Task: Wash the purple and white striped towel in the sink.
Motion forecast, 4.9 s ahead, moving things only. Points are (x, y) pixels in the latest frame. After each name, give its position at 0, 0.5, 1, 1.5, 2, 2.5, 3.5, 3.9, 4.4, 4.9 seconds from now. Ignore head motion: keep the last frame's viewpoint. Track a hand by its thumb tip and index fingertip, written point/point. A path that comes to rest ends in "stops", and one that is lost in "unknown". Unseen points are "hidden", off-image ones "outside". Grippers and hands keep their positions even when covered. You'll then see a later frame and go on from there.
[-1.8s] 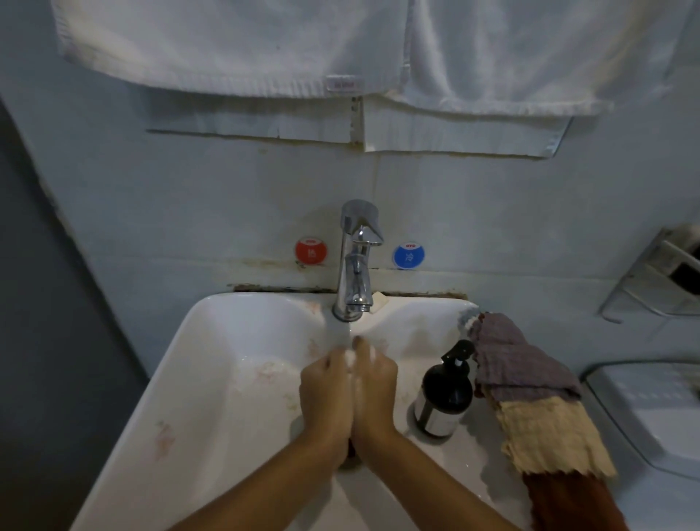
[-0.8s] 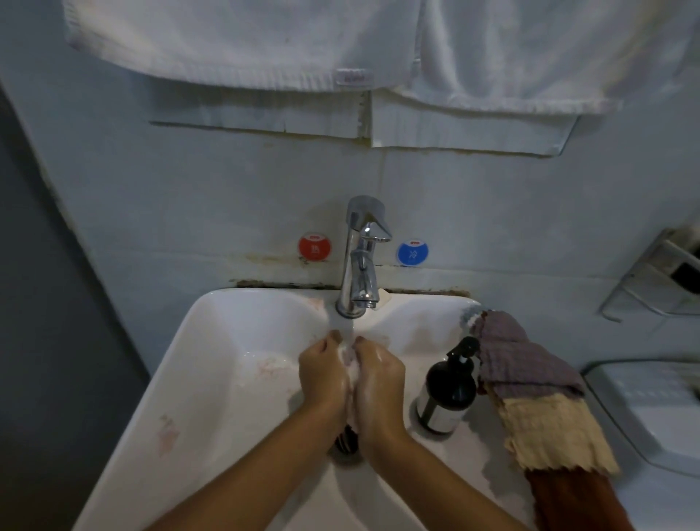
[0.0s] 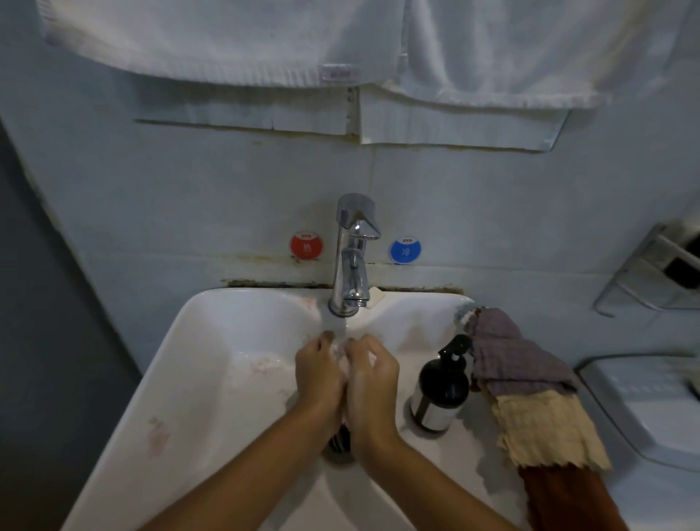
purple and white striped towel: (342, 361) (342, 360) (361, 350) (346, 357) (347, 354) (345, 353) (328, 361) (334, 381) (359, 346) (352, 349)
left hand: (334, 340)/(349, 353) (328, 351)/(343, 368) (341, 338)/(362, 357) (335, 333)/(358, 348) (328, 347)/(351, 367) (332, 342)/(353, 357) (308, 297)/(318, 318) (298, 300)/(292, 336) (305, 291)/(312, 339) (322, 300)/(334, 307)
right hand: (351, 346)/(350, 362) (344, 350)/(342, 364) (350, 343)/(343, 346) (353, 344)/(341, 357) (338, 350)/(338, 365) (347, 343)/(337, 354) (351, 335)/(330, 337) (333, 341)/(341, 354) (381, 316)/(360, 320) (377, 312)/(356, 320)

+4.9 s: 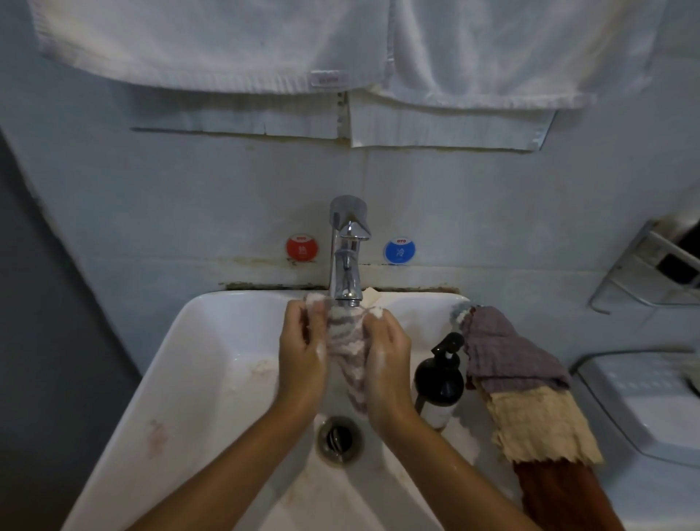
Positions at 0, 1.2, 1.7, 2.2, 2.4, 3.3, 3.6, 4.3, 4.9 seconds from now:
purple and white striped towel: (347, 348) (352, 348) (336, 355) (347, 428) (347, 421) (344, 420) (347, 420) (355, 381) (345, 379)
left hand: (317, 300)/(328, 308) (350, 335)/(363, 355) (339, 337)/(354, 355) (340, 334)/(353, 347) (340, 338)/(357, 357) (331, 335)/(346, 357) (336, 338)/(354, 357) (334, 322)/(355, 342) (306, 311)/(323, 322)
right hand: (371, 312)/(351, 320) (344, 341)/(338, 352) (338, 334)/(330, 365) (344, 337)/(330, 346) (346, 340)/(337, 363) (338, 327)/(326, 352) (344, 328)/(339, 351) (362, 329)/(356, 344) (366, 260)/(376, 241)

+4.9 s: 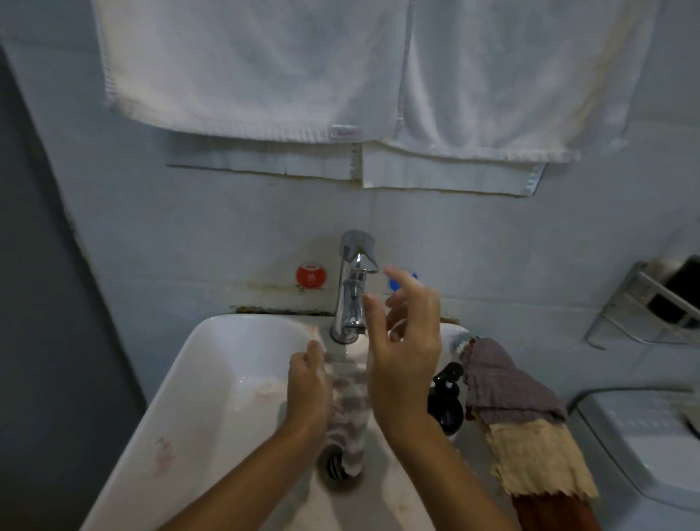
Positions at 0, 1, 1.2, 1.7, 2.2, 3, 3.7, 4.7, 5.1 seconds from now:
purple and white striped towel: (348, 405) (349, 405) (348, 405) (347, 458) (349, 442) (348, 458) (352, 456) (340, 399) (341, 386)
left hand: (313, 337)/(328, 348) (315, 338)/(333, 352) (321, 336)/(334, 351) (330, 363)/(349, 380) (344, 353)/(352, 366) (333, 366)/(341, 384) (323, 359)/(327, 374) (313, 328)/(324, 338) (301, 342)/(314, 353)
right hand: (374, 291)/(384, 274) (375, 317)/(369, 328) (363, 337)/(351, 384) (334, 361)/(331, 383) (358, 352)/(337, 371) (345, 367)/(338, 390) (343, 355)/(335, 386) (333, 358)/(335, 394) (360, 345)/(343, 371)

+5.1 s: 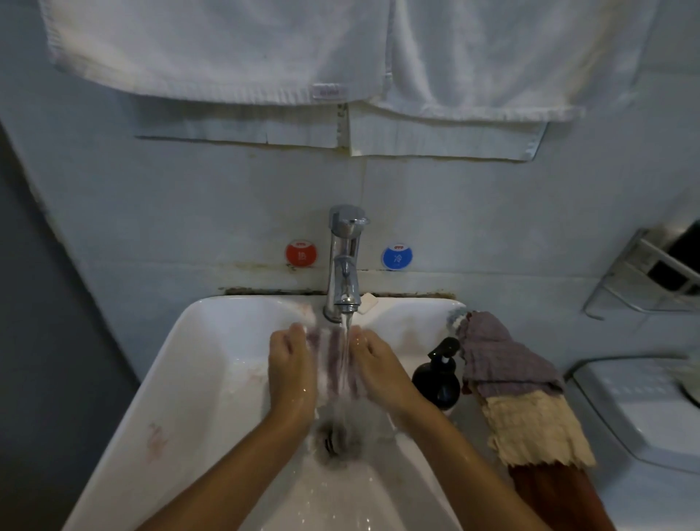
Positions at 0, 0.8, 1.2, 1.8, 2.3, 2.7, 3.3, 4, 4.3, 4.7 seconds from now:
purple and white striped towel: (336, 365) (345, 396) (346, 431) (346, 363) (349, 373) (350, 428) (344, 369) (329, 366) (354, 410) (342, 390)
left hand: (293, 322)/(306, 332) (323, 346)/(341, 357) (319, 347)/(330, 363) (323, 337)/(341, 338) (335, 346)/(339, 357) (330, 341)/(339, 356) (331, 352)/(342, 364) (269, 339)/(288, 346) (344, 339)/(363, 356) (317, 324)/(341, 330)
right hand: (353, 323)/(338, 350) (349, 346)/(338, 360) (336, 348)/(327, 370) (357, 330)/(340, 346) (354, 345)/(344, 356) (341, 344)/(334, 360) (345, 354)/(333, 376) (351, 326)/(353, 348) (348, 326)/(351, 349) (380, 309)/(343, 364)

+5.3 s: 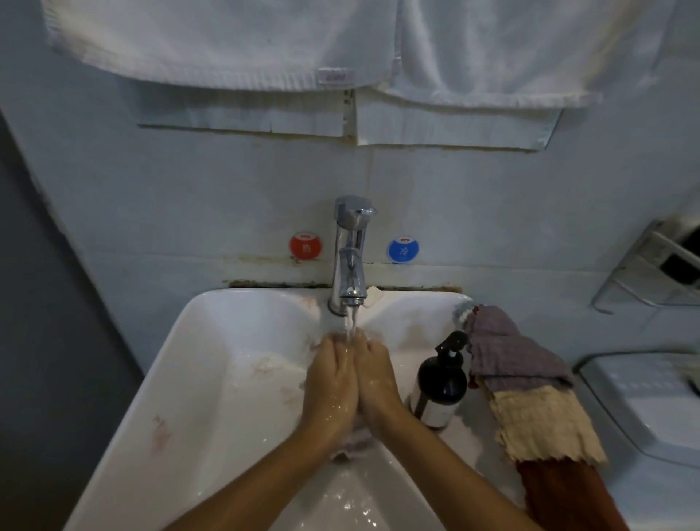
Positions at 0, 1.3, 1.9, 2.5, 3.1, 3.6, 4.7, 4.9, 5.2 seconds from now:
purple and white striped towel: (354, 438) (355, 386) (355, 377) (360, 398) (336, 360) (348, 358) (341, 343) (347, 358) (347, 421)
left hand: (341, 335)/(357, 348) (318, 324)/(338, 338) (315, 324)/(320, 339) (333, 324)/(340, 348) (293, 326)/(311, 331) (329, 342)/(340, 351) (334, 338)/(344, 350) (327, 339)/(340, 358) (330, 333)/(342, 351)
right hand: (348, 328)/(329, 350) (365, 320)/(344, 339) (348, 323)/(347, 327) (334, 343)/(336, 363) (356, 321)/(339, 350) (341, 344)/(330, 355) (348, 329)/(333, 343) (337, 343)/(323, 361) (343, 344)/(329, 356)

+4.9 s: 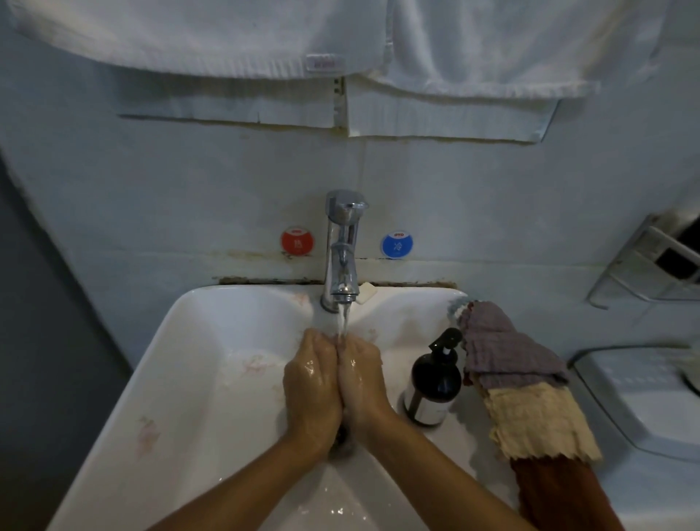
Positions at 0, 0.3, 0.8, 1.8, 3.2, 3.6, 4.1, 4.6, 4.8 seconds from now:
purple and white striped towel: (339, 356) (339, 419) (338, 416) (340, 426) hidden hidden (306, 370) (305, 373) (296, 368)
left hand: (319, 336)/(332, 356) (322, 330)/(335, 348) (318, 340)/(333, 356) (314, 331)/(331, 357) (326, 330)/(340, 347) (320, 337)/(337, 356) (311, 302)/(306, 289) (291, 332)/(310, 287) (296, 331)/(313, 299)
right hand: (330, 341)/(315, 359) (335, 341)/(321, 354) (333, 340)/(322, 359) (337, 336)/(325, 357) (343, 323)/(322, 347) (344, 334)/(327, 363) (340, 349)/(317, 329) (315, 343)/(307, 332) (328, 330)/(303, 329)

